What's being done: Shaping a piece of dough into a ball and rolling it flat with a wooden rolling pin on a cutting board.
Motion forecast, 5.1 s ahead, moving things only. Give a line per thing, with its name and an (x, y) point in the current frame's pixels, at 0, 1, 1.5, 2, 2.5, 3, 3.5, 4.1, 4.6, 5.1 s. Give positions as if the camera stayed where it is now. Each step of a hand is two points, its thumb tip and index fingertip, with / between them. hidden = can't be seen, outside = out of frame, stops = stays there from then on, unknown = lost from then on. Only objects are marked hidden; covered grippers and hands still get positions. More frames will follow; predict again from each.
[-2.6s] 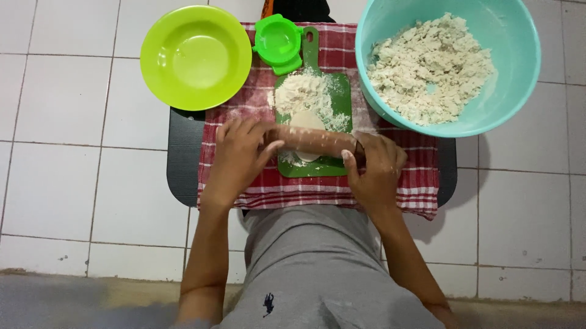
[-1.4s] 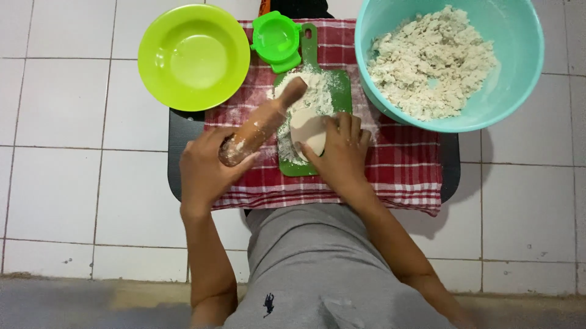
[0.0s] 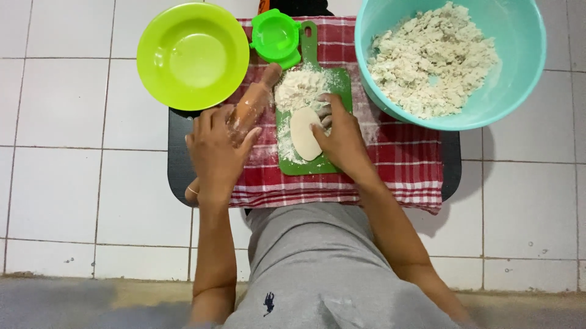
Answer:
flattened piece of dough: (307, 133) (314, 126) (315, 135) (316, 135) (317, 124) (319, 136) (312, 134) (312, 129) (312, 132) (317, 133)
left hand: (260, 130)/(233, 110) (301, 126)/(312, 117) (297, 136)/(302, 105) (311, 148)/(314, 110) (306, 132)/(309, 125) (308, 139)/(306, 130) (292, 118)/(292, 112) (288, 125)/(292, 110) (281, 127)/(289, 109) (297, 136)/(299, 118)
right hand: (315, 127)/(320, 98) (329, 129)/(326, 121) (328, 139)/(341, 117) (326, 144)/(331, 120) (331, 130)/(327, 124) (322, 100)/(323, 86) (319, 112)/(318, 113) (301, 171)/(305, 140) (306, 193)/(305, 148) (301, 183)/(297, 147)

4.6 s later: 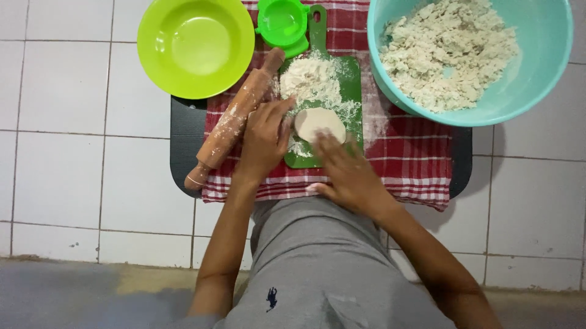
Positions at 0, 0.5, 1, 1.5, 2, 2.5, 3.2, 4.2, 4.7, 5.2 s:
wooden rolling pin: (235, 119) (235, 119) (235, 119) (235, 119) (235, 119) (237, 118) (323, 145) (318, 110) (319, 115) (316, 136)
left hand: (287, 119)/(296, 100) (304, 129)/(307, 110) (313, 137)/(315, 101) (308, 123)/(314, 101) (311, 150)/(313, 108) (255, 127)/(228, 94) (314, 164)/(326, 130) (279, 104)/(283, 93) (280, 112)/(288, 102) (281, 149)/(277, 130)
right hand: (311, 188)/(311, 142) (306, 178)/(304, 140) (323, 146)/(341, 112) (338, 118)/(335, 104) (346, 141)/(345, 120) (360, 133)/(369, 112) (335, 157)/(346, 136) (362, 118)/(361, 102) (350, 130)/(357, 108) (343, 148)/(360, 130)

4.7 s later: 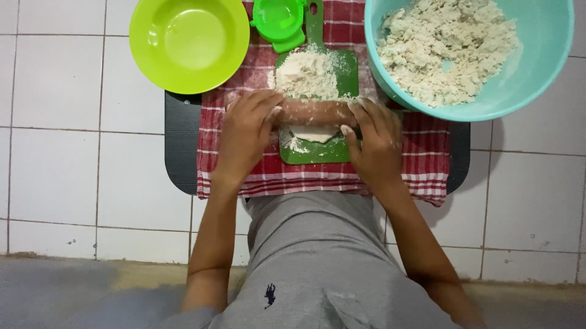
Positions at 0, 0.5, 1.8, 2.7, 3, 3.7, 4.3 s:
wooden rolling pin: (313, 112) (310, 134) (313, 101) (313, 122) (315, 129) (312, 120) (312, 147)
left hand: (273, 109)/(281, 98) (275, 147)/(270, 128) (290, 99)/(287, 87) (273, 128)/(267, 104) (271, 142)/(267, 110) (268, 128)/(263, 100) (260, 166)/(259, 136)
right hand: (345, 127)/(352, 105) (338, 145)/(355, 127) (341, 115)/(346, 86) (344, 135)/(358, 108) (346, 143)/(363, 114) (358, 128)/(367, 106) (353, 158)/(368, 138)

